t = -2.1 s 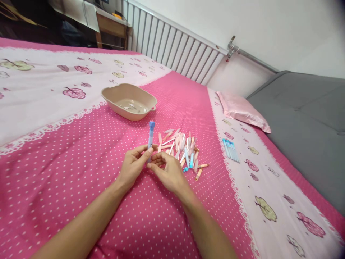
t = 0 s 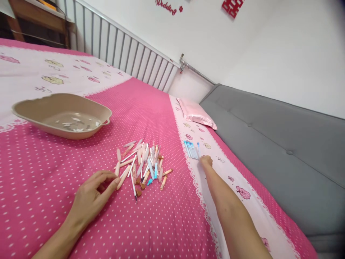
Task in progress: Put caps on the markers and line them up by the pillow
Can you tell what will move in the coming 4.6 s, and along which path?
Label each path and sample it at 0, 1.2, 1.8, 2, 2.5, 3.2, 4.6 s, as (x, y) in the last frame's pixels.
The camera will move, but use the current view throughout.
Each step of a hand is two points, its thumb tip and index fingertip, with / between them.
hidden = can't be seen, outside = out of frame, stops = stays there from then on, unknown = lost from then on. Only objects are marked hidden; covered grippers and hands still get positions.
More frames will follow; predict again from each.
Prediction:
left hand: (120, 181)/(118, 180) (120, 182)/(118, 180) (110, 183)/(109, 185) (107, 193)/(105, 194) (94, 258)/(92, 236) outside/(101, 227) unknown

